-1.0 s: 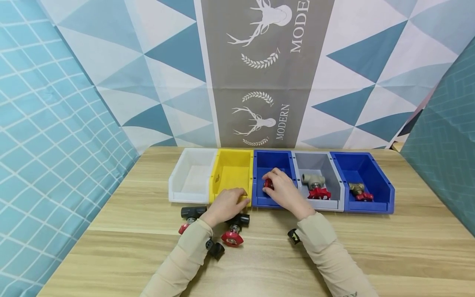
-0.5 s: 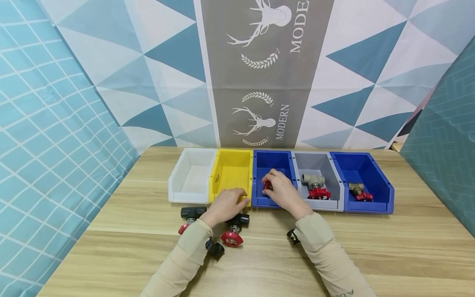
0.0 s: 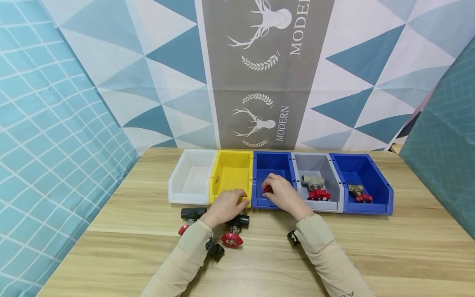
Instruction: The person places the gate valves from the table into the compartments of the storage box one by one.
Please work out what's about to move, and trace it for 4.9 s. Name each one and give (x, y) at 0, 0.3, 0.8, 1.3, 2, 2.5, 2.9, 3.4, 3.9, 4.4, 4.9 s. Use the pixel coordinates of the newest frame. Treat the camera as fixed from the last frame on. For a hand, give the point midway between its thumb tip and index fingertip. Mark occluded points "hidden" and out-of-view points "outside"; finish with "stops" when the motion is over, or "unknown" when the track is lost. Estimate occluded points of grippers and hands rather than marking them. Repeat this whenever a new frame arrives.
black gate valve with red handwheel: (235, 229) (235, 229) (235, 229) (235, 229) (236, 228) (237, 228) (236, 226) (234, 223) (232, 220) (229, 214) (228, 202)
left hand: (244, 202) (244, 201) (242, 195) (243, 199) (234, 240) (234, 244) (234, 237) (234, 230) (229, 226) (223, 219) (223, 205)
right hand: (258, 194) (259, 194) (256, 194) (251, 186) (249, 188) stops

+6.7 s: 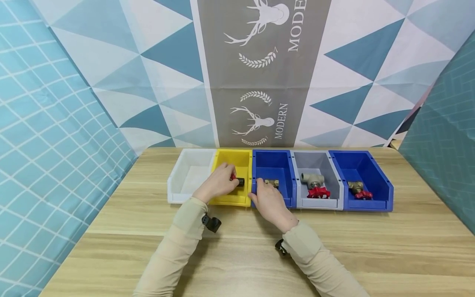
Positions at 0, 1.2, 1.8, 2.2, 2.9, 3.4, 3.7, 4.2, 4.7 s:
black gate valve with red handwheel: (187, 222) (187, 222) (187, 222) (187, 222) (187, 222) (187, 222) (197, 215) stops
left hand: (231, 180) (233, 187) (235, 192) (234, 192) (205, 203) (193, 230) (193, 233) (193, 232) (190, 225)

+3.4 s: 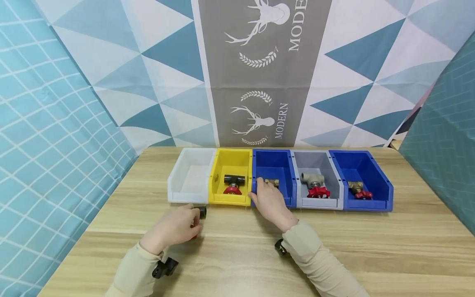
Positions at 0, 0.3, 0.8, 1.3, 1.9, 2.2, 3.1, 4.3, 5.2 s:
black gate valve with red handwheel: (200, 214) (197, 213) (199, 216) (197, 217) (196, 214) (195, 209) (197, 185) (201, 177) (200, 180)
left hand: (193, 229) (193, 232) (194, 231) (190, 224) (185, 215) (181, 208) (184, 182) (192, 177) (195, 189)

